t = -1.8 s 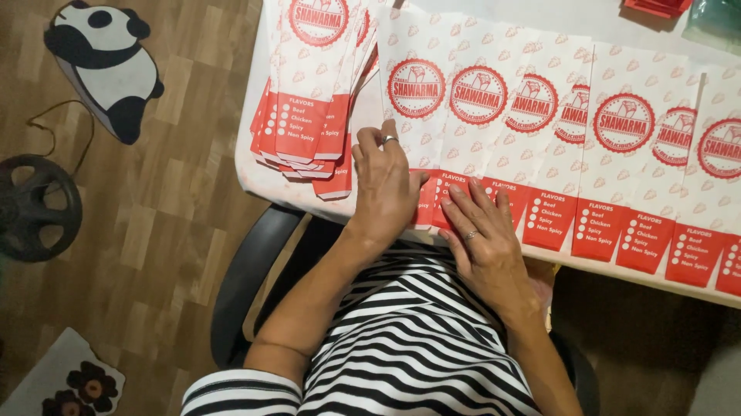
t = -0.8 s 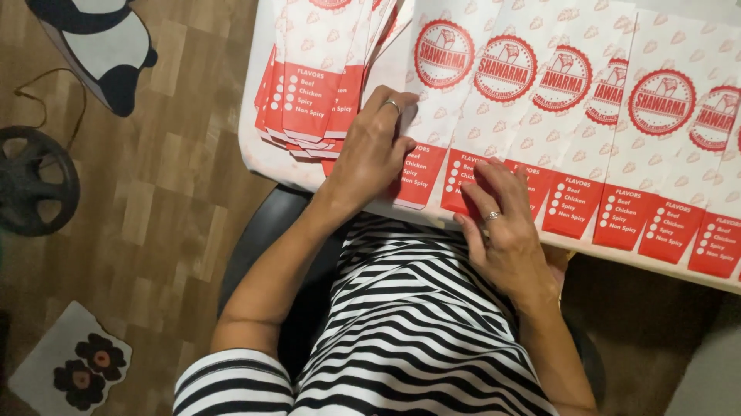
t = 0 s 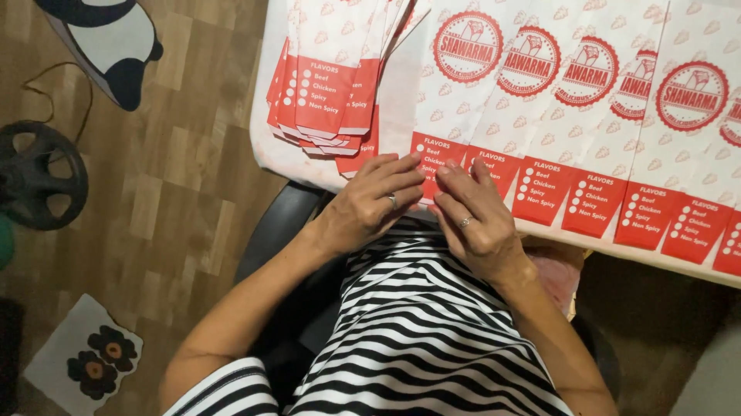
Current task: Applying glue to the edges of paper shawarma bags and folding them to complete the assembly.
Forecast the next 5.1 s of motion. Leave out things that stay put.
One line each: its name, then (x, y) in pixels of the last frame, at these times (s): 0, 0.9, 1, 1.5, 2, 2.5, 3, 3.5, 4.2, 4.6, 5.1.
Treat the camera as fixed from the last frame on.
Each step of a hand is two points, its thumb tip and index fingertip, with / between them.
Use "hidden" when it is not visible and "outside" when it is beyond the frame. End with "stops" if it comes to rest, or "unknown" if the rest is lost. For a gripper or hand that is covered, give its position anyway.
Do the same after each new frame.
stack of red and white shawarma bags: (336, 51) (336, 51) (336, 51) (330, 29) (329, 17) (327, 22) (327, 30) stops
left hand: (418, 198)/(426, 192) (407, 123)/(376, 81) (413, 104)/(320, 15) (376, 102)/(313, 33) (379, 104)/(313, 31) (373, 88)/(307, 37) (342, 67)/(339, 70) (417, 92)/(388, 83) (600, 195)/(579, 193) (716, 203)/(678, 208) outside
right hand: (427, 205)/(435, 194) (444, 197)/(439, 188) (443, 198)/(438, 189) (443, 200)/(439, 186) (444, 200)/(439, 188) (446, 198)/(438, 185) (439, 198)/(434, 185) (440, 197)/(436, 184) (654, 228)/(640, 242) outside outside

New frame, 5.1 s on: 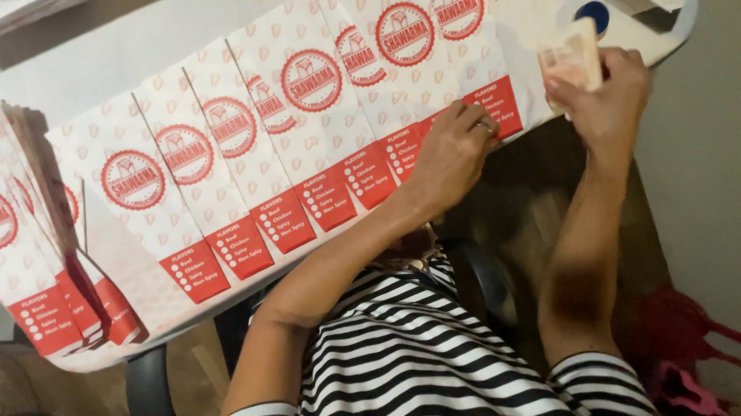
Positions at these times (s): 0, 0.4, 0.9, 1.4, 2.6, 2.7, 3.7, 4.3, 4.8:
glue bottle with red nozzle: (572, 65) (620, 123) (593, 125) (606, 125) (615, 125) (626, 132) (525, 154) (520, 156) (558, 151)
left hand: (498, 136)/(492, 137) (494, 130)/(487, 133) (496, 151)/(488, 128) (505, 141)/(489, 130) (470, 133)/(486, 123) (469, 131)/(490, 118) (463, 167)/(457, 144) (443, 155)/(457, 142) (418, 173)/(415, 159)
right hand: (550, 83)/(582, 66) (611, 127)/(644, 123) (581, 125)/(611, 117) (594, 124)/(629, 117) (601, 127)/(645, 128) (617, 134)/(639, 136) (513, 162)/(538, 147) (513, 164)/(537, 148) (549, 157)/(574, 142)

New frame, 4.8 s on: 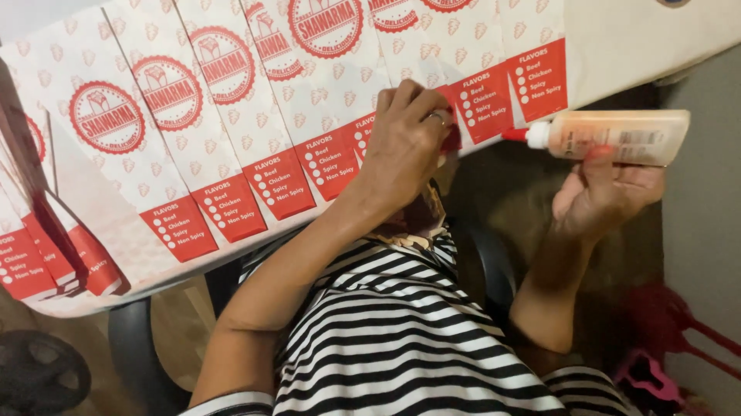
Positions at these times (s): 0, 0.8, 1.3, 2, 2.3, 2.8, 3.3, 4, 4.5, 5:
glue bottle with red nozzle: (610, 136) (531, 148) (498, 152) (480, 156) (446, 168) (464, 161) (517, 149) (542, 158) (591, 183) (621, 211)
left hand: (442, 144)/(443, 127) (436, 162)/(432, 140) (428, 138)/(435, 136) (392, 180)/(381, 158) (387, 181)/(382, 159) (376, 158)/(380, 155) (284, 176)/(293, 161) outside unknown
right hand: (601, 143)/(633, 128) (516, 154)/(535, 142) (489, 164)/(519, 139) (471, 169)/(496, 143) (435, 181)/(461, 159) (454, 175)/(486, 140) (506, 155)/(535, 107) (542, 166)/(563, 120) (600, 195)/(614, 158) (629, 222)/(636, 195)

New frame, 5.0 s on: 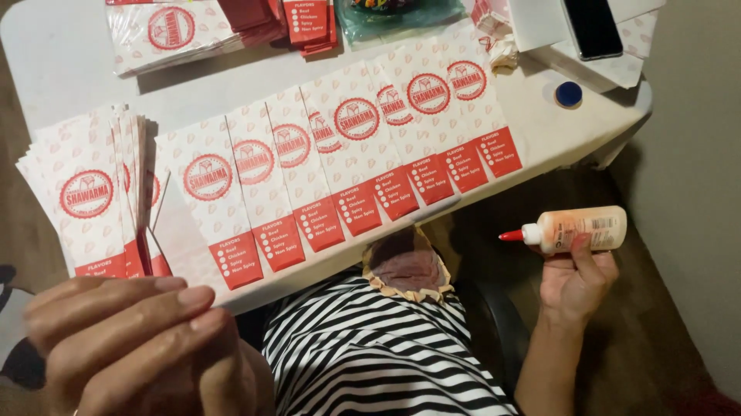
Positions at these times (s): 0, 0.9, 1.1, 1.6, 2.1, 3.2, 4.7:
glue bottle with red nozzle: (577, 230) (578, 228) (554, 213) (476, 199) (458, 200) (455, 200) (435, 205)
left hand: (191, 328)/(210, 326) (279, 213)/(272, 211) (328, 187)/(321, 176) (384, 202)/(384, 201) (388, 202)/(390, 210) (359, 214)/(357, 219) (346, 224)/(353, 217)
right hand: (582, 232)/(584, 220) (584, 232)/(586, 218) (555, 216)/(563, 200) (470, 207)/(494, 188) (445, 204)/(473, 190) (450, 206)/(469, 183) (429, 212)/(440, 199)

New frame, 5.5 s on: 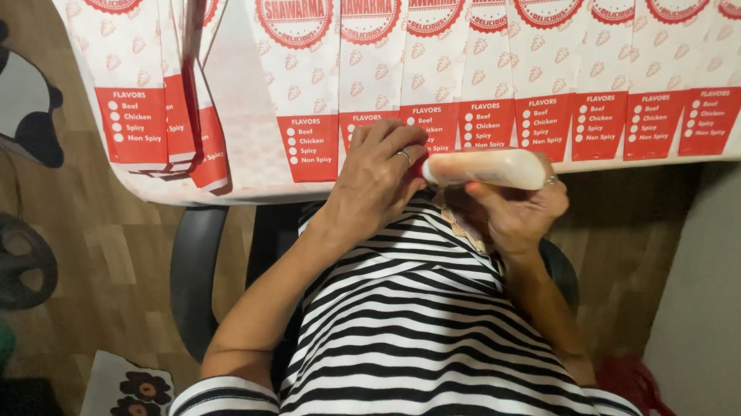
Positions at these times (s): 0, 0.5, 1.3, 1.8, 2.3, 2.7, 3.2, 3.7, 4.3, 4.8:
glue bottle with red nozzle: (486, 169) (501, 168) (463, 163) (461, 163) (418, 166) (460, 164) (378, 161) (409, 152) (383, 161) (721, 133)
left hand: (426, 178)/(424, 155) (421, 159)/(422, 156) (367, 183)/(364, 160) (367, 182)/(362, 156) (348, 164)/(362, 158) (317, 162)/(322, 152) (303, 193)/(295, 163) (303, 177)/(294, 162) (273, 165)/(295, 161) (364, 139)/(388, 112)
right hand: (481, 182)/(499, 167) (493, 184)/(513, 168) (458, 179)/(480, 158) (459, 180)/(478, 159) (418, 180)/(438, 158) (442, 173)/(435, 159) (376, 176)/(391, 156) (405, 166)/(424, 144) (374, 174)/(390, 153) outside

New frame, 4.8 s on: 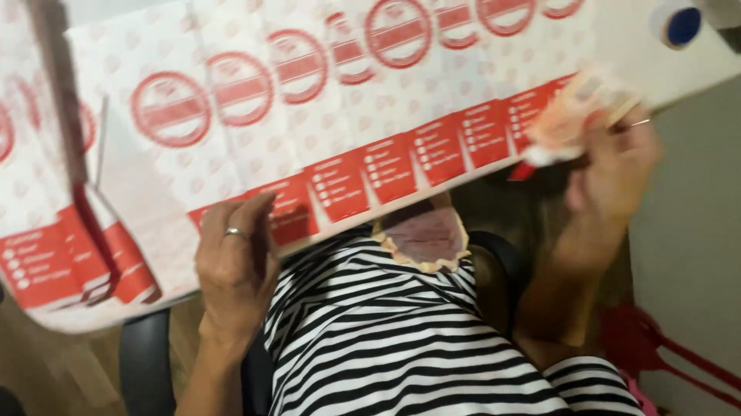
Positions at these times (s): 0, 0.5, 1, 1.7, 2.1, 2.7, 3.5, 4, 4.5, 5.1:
glue bottle with red nozzle: (577, 118) (642, 57) (645, 62) (645, 62) (645, 62) (645, 62) (645, 62) (645, 62) (645, 62) hidden
left hand: (257, 224)/(268, 195) (554, 160)/(524, 166) (586, 117)/(588, 114) (578, 128)/(569, 126) (591, 125)/(579, 132) (569, 113)/(571, 113) (551, 122)/(574, 110) (546, 137)/(551, 133) (533, 151)/(532, 145) (520, 146)/(524, 139)
right hand: (592, 109)/(609, 92) (659, 50)/(680, 36) (599, 122)/(607, 108) (605, 119)/(606, 113) (607, 115)/(604, 113) (600, 103)/(623, 95) (598, 100)/(620, 88) (601, 121)/(605, 110) (560, 145)/(559, 133) (551, 127)/(569, 128)

